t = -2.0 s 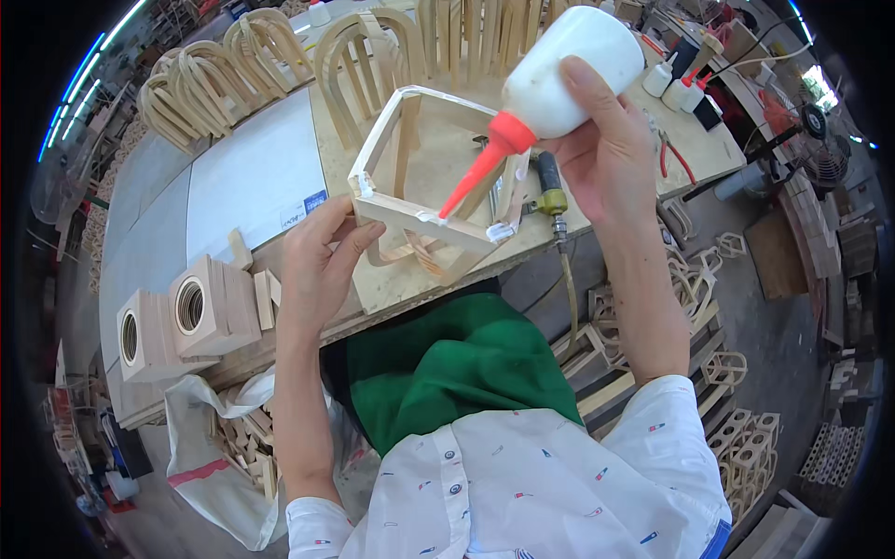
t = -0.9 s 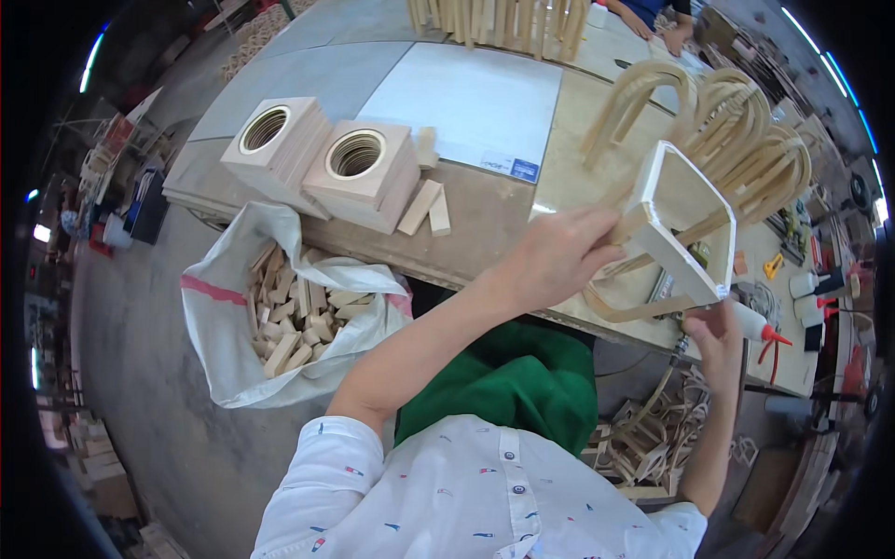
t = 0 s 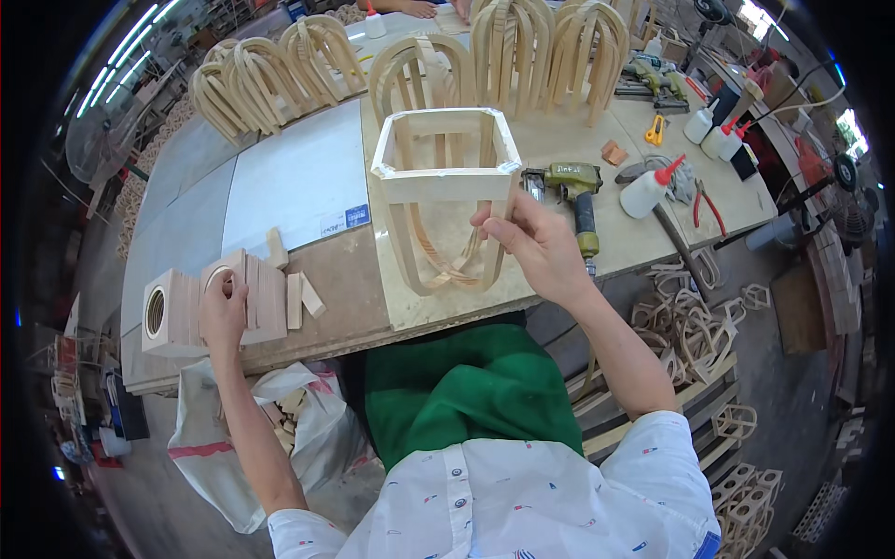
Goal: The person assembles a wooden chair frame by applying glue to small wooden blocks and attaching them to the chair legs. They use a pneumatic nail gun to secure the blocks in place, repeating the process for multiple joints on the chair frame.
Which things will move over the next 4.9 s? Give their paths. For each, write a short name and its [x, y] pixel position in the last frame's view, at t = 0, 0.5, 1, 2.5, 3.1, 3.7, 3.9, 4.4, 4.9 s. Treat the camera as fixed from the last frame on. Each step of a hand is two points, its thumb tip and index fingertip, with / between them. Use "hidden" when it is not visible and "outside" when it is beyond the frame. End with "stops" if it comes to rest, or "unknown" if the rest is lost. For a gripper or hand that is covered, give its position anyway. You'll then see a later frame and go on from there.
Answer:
wooden frame with curved legs: [446, 193] [437, 195] [446, 219] [467, 228] stops
square wooden plate with round hole: [222, 285] [207, 212] [449, 135] [475, 168] [478, 168] [462, 182] [468, 184] [469, 180] [466, 176]
left hand: [242, 287]/[230, 275] [222, 254]/[213, 221] [402, 214]/[447, 173] [467, 236]/[482, 191] [469, 242]/[488, 194] [453, 256]/[471, 211] [463, 256]/[487, 210] [470, 247]/[493, 202] [464, 240]/[492, 198]
right hand: [488, 223]/[484, 211] [482, 229]/[484, 217] [482, 244]/[477, 227] [473, 263]/[484, 252] [475, 265]/[487, 253] [474, 275]/[482, 261] [473, 273]/[489, 264] [474, 266]/[492, 259] [476, 267]/[492, 257]

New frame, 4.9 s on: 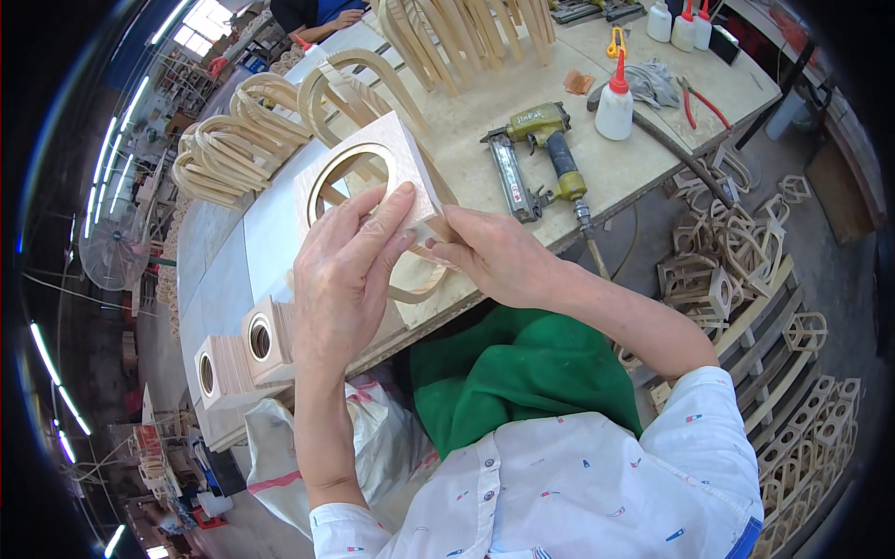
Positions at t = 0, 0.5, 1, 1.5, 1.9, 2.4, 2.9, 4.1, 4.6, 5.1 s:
wooden frame with curved legs: [401, 226] [401, 231] [400, 223] [407, 233] [403, 235] [403, 236] [386, 243] [393, 237] [401, 242] [381, 243]
green pneumatic nail gun: [534, 154] [534, 154] [551, 141] [577, 88] [489, 119] [471, 132] [488, 93] [355, 132] [344, 168] [401, 115]
left hand: [398, 236]/[405, 188] [408, 231]/[402, 189] [418, 218]/[411, 178] [426, 215]/[417, 177] [423, 220]/[408, 191] [423, 221]/[409, 191] [391, 245]/[347, 170] [374, 238]/[334, 206] [382, 242]/[339, 207] [371, 270]/[302, 263]
right hand: [437, 253]/[452, 238] [488, 178]/[493, 162] [547, 150]/[555, 147] [581, 98]/[577, 61] [485, 140]/[574, 140] [479, 140]/[561, 135] [512, 103]/[551, 81] [358, 151]/[369, 115] [337, 196]/[353, 149] [427, 143]/[438, 106]

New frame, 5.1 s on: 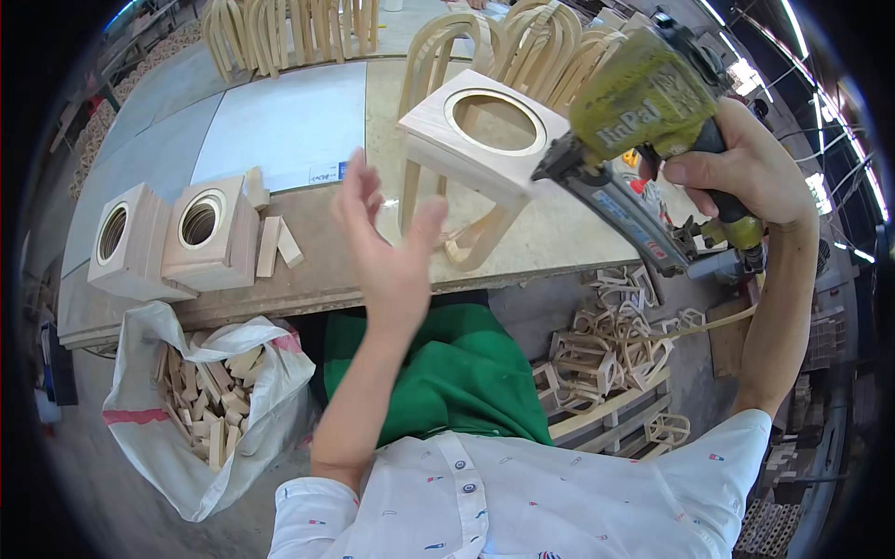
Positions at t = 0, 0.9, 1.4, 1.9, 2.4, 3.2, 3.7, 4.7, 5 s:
wooden frame with curved legs: [468, 189] [499, 187] [494, 194] [490, 193] [482, 196] [509, 199] [488, 193] [484, 192] [478, 195]
square wooden plate with round hole: [494, 123] [502, 128] [496, 129] [492, 130] [508, 135] [515, 136] [492, 129] [483, 129] [478, 129]
green pneumatic nail gun: [646, 140] [673, 152] [602, 121] [597, 126] [674, 159] [652, 149] [634, 141] [605, 136] [597, 137]
left hand: [439, 206]/[356, 155] [483, 190]/[448, 127] [491, 197]/[459, 133] [491, 198]/[454, 131] [457, 205]/[385, 120] [504, 206]/[464, 130] [452, 213]/[471, 145] [481, 215]/[471, 156] [479, 216]/[469, 163]
right hand: [667, 172]/[658, 152] [688, 173]/[677, 157] [625, 161]/[604, 132] [619, 163]/[598, 128] [688, 193]/[680, 159] [662, 173]/[659, 159] [650, 173]/[657, 163] [634, 182]/[617, 153] [626, 182]/[604, 148]

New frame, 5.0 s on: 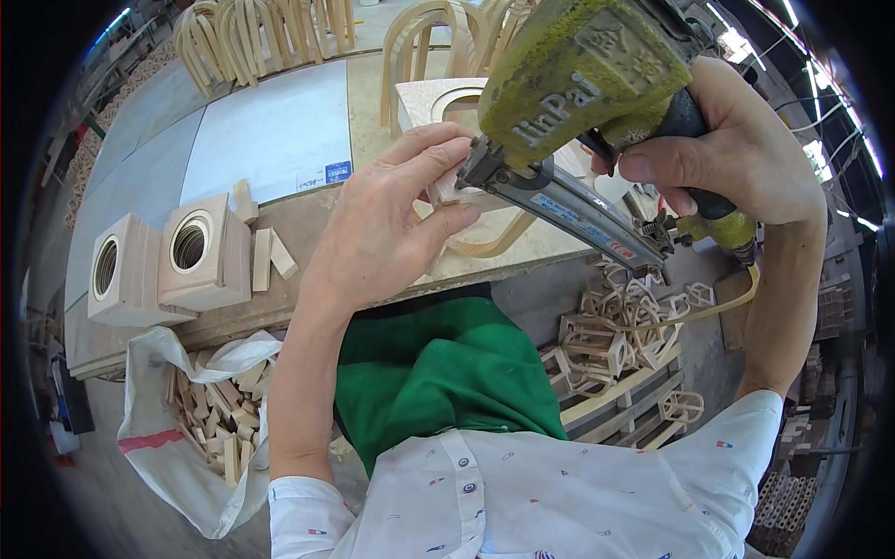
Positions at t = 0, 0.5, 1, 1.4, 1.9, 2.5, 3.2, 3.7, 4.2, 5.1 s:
wooden frame with curved legs: [470, 193] [466, 191] [475, 167] [472, 159] [484, 164] [523, 217] [622, 429] [679, 353] hidden hidden
square wooden plate with round hole: [464, 123] [460, 118] [477, 96] [520, 105] [529, 119] [597, 187] [662, 416] [702, 350] hidden hidden
green pneumatic nail gun: [594, 123] [607, 121] [633, 177] hidden hidden hidden [551, 196] stops
left hand: [472, 216]/[458, 159] [463, 204]/[460, 143] [484, 179]/[465, 117] [548, 188]/[533, 131] [545, 213]/[540, 133] [578, 309]/[620, 248] [501, 370]/[510, 369] [417, 335]/[420, 334] [405, 362]/[402, 362] [334, 384]/[338, 397]
right hand: [629, 174]/[602, 136] [637, 177]/[626, 139] [637, 195]/[639, 181] [564, 201]/[563, 177] [543, 232]/[550, 193] [514, 281]/[524, 257] [632, 424]/[630, 422] [699, 357]/[697, 355] [519, 410]/[516, 412] [450, 224]/[442, 219]

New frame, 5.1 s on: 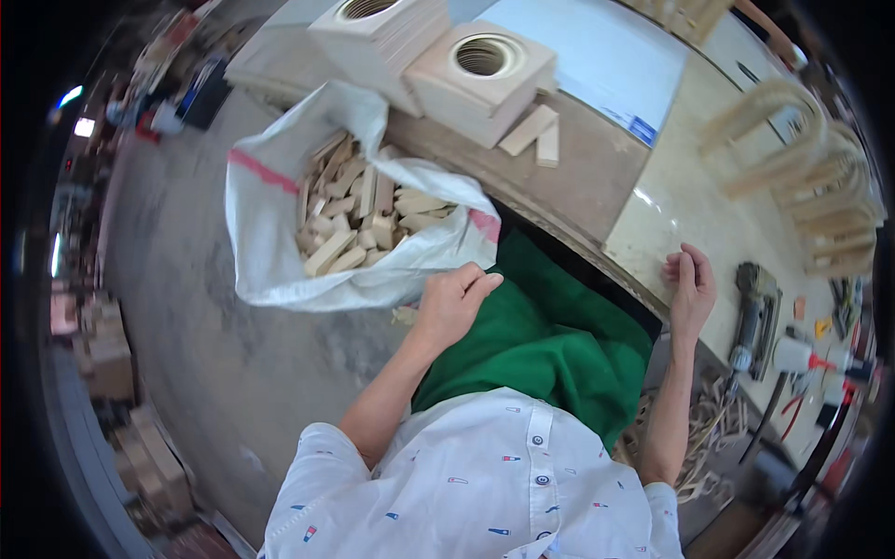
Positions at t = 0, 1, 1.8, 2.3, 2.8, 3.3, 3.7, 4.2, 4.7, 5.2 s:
pair of small wooden blocks: [537, 136] [541, 127] [556, 141] [583, 180] [630, 215] [641, 232] [644, 225] [654, 238] [653, 241] [668, 228]
small wooden block: [567, 77] [567, 77] [544, 73] [677, 169] [688, 244] [706, 265] [687, 261] [681, 283] [691, 283] [689, 274]
small wooden block: [567, 62] [567, 62] [543, 56] [615, 107] stops
left hand: [489, 280]/[479, 292] [543, 156]/[538, 129] [541, 166]/[557, 142] [566, 202]/[575, 174] [619, 233]/[625, 196] [631, 233]/[633, 204] [634, 244]/[644, 220] [634, 262]/[639, 240] [643, 243]/[635, 231] [644, 246]/[653, 236]
right hand: [685, 256]/[682, 245] [599, 115]/[601, 108] [538, 82]/[545, 81] [663, 194]/[658, 188] [652, 258]/[646, 246] [670, 275]/[667, 264] [653, 271]/[646, 259] [646, 293]/[643, 273] [653, 289]/[651, 274] [645, 280]/[651, 264]

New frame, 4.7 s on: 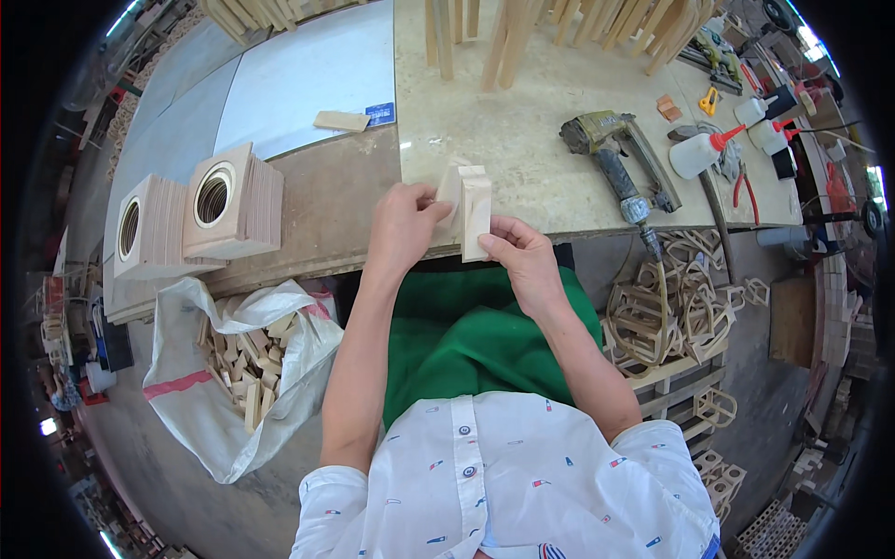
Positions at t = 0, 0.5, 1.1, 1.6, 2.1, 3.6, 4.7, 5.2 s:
white glue bottle with red nozzle: [695, 154] [695, 154] [695, 154] [695, 154] [695, 154] [693, 151] [733, 133] [746, 117]
pair of small wooden blocks: [454, 196] [448, 178] [472, 192] [486, 185] [448, 200] [456, 179] [468, 169] [488, 185]
small wooden block: [475, 219] [459, 217] [469, 228] [482, 222] [461, 242] hidden [463, 231] [482, 245]
small wooden block: [341, 122] [341, 122] [341, 122] [348, 123] [430, 213] hidden [467, 138] [489, 153]
left hand: [447, 205]/[436, 200] [439, 213]/[446, 194] [464, 239]/[461, 211] [334, 137]/[342, 115] [429, 204]/[440, 181] [433, 208]/[443, 169] [469, 226]/[450, 175] [485, 245]/[466, 190]
right hand: [483, 236]/[477, 223] [469, 236]/[467, 216] [473, 227]/[466, 204] [485, 224]/[477, 203] [466, 243]/[459, 210] [675, 168]/[702, 155] [760, 169]/[751, 120] [808, 180]/[773, 98]

